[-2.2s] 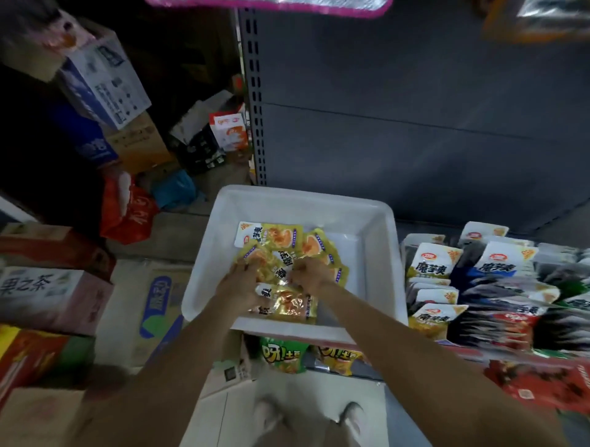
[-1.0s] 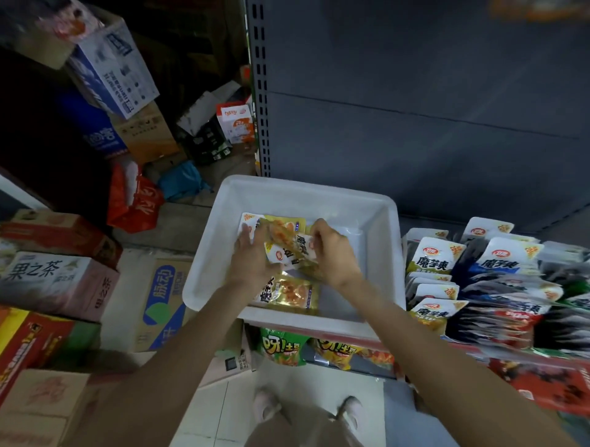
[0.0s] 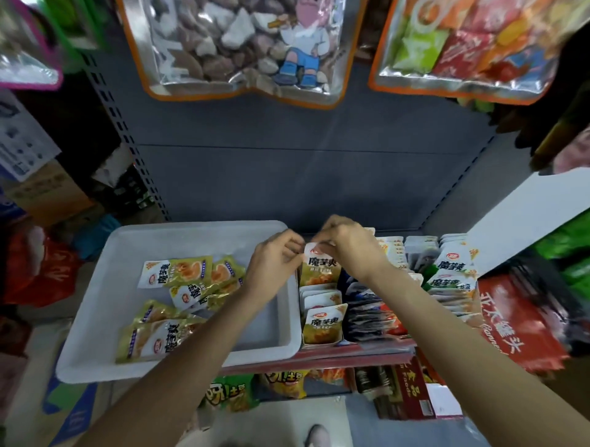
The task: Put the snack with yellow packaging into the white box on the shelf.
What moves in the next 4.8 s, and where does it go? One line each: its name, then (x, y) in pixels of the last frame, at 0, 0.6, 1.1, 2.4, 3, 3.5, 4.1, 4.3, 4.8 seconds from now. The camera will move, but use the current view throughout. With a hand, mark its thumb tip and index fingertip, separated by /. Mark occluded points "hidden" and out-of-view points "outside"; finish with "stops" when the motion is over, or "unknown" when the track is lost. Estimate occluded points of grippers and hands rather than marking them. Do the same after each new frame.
yellow snack packet: (176, 272) (176, 272) (177, 270) (299, 233) (313, 258) (316, 260) (316, 260) (316, 260) hidden
yellow snack packet: (206, 285) (206, 285) (206, 285) (206, 285) (206, 285) (206, 285) (217, 281) (216, 267) (275, 238)
left hand: (303, 255)/(301, 248) (256, 269)/(255, 265) (177, 296)/(157, 285) (286, 217)/(283, 217) (298, 248)/(303, 250) (227, 268)/(227, 265) (197, 286)/(190, 293) (185, 267)/(182, 267) (250, 225)/(250, 216)
right hand: (315, 240)/(308, 237) (270, 258)/(263, 249) (200, 300)/(196, 268) (314, 235)/(310, 232) (326, 242)/(319, 242) (252, 263)/(245, 254) (221, 312)/(231, 280) (230, 286)/(232, 263) (279, 239)/(277, 235)

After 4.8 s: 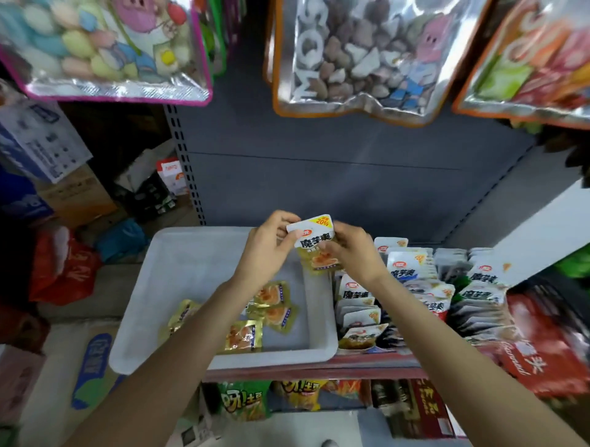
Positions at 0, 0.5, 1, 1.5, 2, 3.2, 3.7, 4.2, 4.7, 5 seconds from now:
yellow snack packet: (316, 243) (347, 261) (338, 269) (347, 269) (347, 269) hidden hidden hidden hidden hidden
yellow snack packet: (268, 295) (268, 295) (268, 295) (249, 297) (255, 279) (351, 267) stops
yellow snack packet: (274, 316) (274, 316) (274, 316) (274, 316) (274, 316) (274, 316) (274, 316) (253, 304) (262, 309) (266, 307)
left hand: (296, 230)/(295, 222) (334, 245)/(338, 241) (321, 257)/(320, 251) (232, 304)/(225, 308) (234, 276)/(233, 277) (342, 253)/(342, 246) (301, 263)/(298, 256) (247, 315)/(229, 309) (242, 295)/(232, 286) (252, 302)/(241, 305)
right hand: (321, 245)/(319, 241) (357, 244)/(350, 241) (341, 259)/(335, 249) (261, 308)/(263, 284) (268, 291)/(267, 270) (361, 245)/(355, 246) (324, 259)/(316, 247) (264, 324)/(266, 300) (271, 312)/(271, 298) (274, 320)/(273, 311)

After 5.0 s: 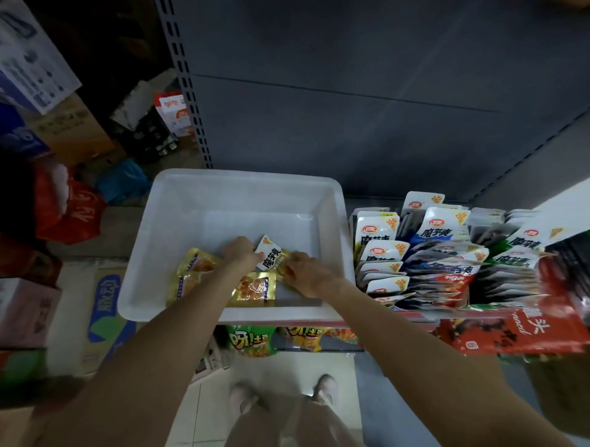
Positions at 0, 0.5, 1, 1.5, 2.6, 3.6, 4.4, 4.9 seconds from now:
yellow snack packet: (279, 259) (309, 215) (376, 209) (368, 232) (378, 234) hidden hidden hidden
yellow snack packet: (249, 288) (249, 288) (249, 288) (249, 288) (247, 257) (394, 200) (379, 229) (379, 229)
yellow snack packet: (184, 288) (184, 288) (184, 288) (184, 288) (184, 288) (184, 288) (184, 288) (257, 258)
left hand: (265, 253)/(253, 255) (292, 194)/(291, 196) (361, 202)/(359, 196) (362, 220)/(364, 218) (228, 267)/(212, 237) (369, 206)/(371, 192) (370, 220)/(377, 211) (249, 249)/(236, 240)
right hand: (289, 274)/(286, 263) (322, 207)/(318, 205) (396, 197)/(396, 192) (388, 213)/(379, 213) (268, 267)/(270, 242) (397, 210)/(412, 151) (394, 219)/(391, 199) (280, 252)/(274, 231)

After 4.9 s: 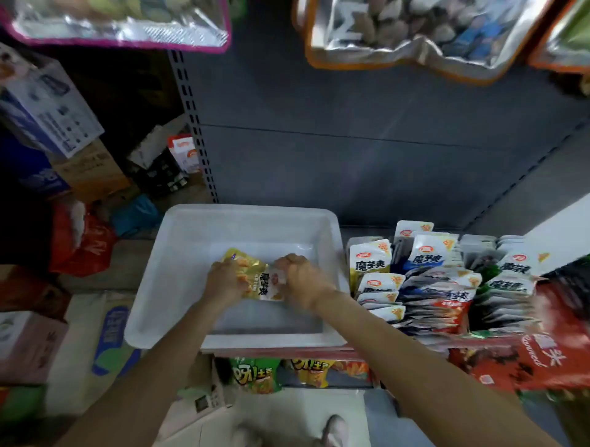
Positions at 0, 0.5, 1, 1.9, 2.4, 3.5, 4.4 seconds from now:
yellow snack packet: (258, 285) (251, 282) (290, 238) (379, 259) (369, 261) (374, 252) hidden
yellow snack packet: (243, 263) (243, 263) (262, 279) (260, 274) (260, 274) (256, 258) (413, 235)
left hand: (252, 277)/(240, 269) (232, 285)/(222, 277) (277, 257)/(269, 254) (349, 250)/(360, 243) (339, 249)/(352, 239) (253, 273)/(253, 270) (345, 248)/(356, 231)
right hand: (281, 280)/(275, 260) (278, 277)/(288, 252) (309, 219)/(305, 219) (382, 246)/(377, 245) (373, 255)/(366, 245) (274, 273)/(284, 268) (425, 204)/(419, 202)

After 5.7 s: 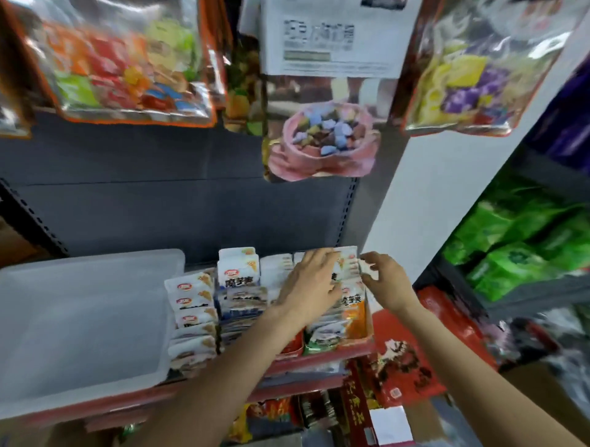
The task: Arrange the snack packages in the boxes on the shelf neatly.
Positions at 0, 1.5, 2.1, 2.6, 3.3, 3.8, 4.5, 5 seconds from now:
stack of orange snack packets: (351, 290) (355, 289) (354, 286) (354, 279) stops
left hand: (341, 279)/(339, 245) (343, 282)/(337, 243) (346, 288)/(337, 243) (343, 267)/(336, 236) (343, 283)/(336, 245) (349, 287)/(337, 241) (348, 289)/(337, 243) (347, 281)/(337, 240)
right hand: (364, 273)/(361, 257) (351, 295)/(351, 266) (358, 306)/(355, 272) (350, 293)/(366, 247) (349, 297)/(359, 281) (355, 278)/(360, 264) (361, 297)/(360, 279) (352, 286)/(350, 268)

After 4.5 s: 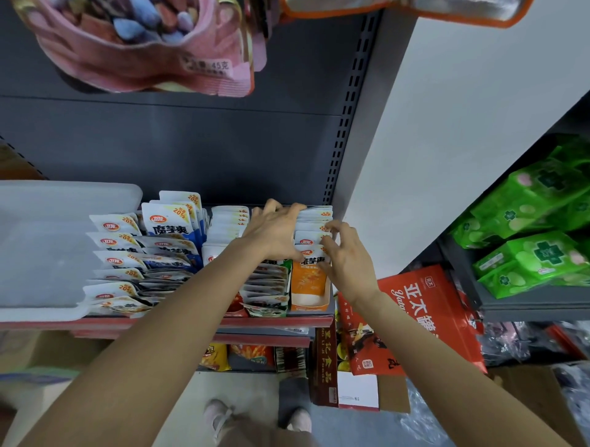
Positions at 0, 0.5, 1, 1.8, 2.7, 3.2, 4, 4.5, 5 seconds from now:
stack of orange snack packets: (312, 249) (310, 246) (311, 235) (312, 237) (317, 237) (313, 246) stops
left hand: (306, 257)/(306, 202) (304, 248)/(305, 198) (307, 258)/(308, 205) (311, 254)/(312, 196) (327, 238)/(320, 196) (309, 247)/(318, 192) (302, 250)/(312, 201) (311, 245)/(321, 193) (272, 211)/(275, 198)
right hand: (323, 268)/(325, 247) (313, 254)/(316, 233) (321, 260)/(321, 246) (302, 255)/(326, 209) (310, 258)/(325, 204) (310, 261)/(329, 209) (319, 262)/(326, 236) (304, 256)/(324, 211) (303, 246)/(329, 196)

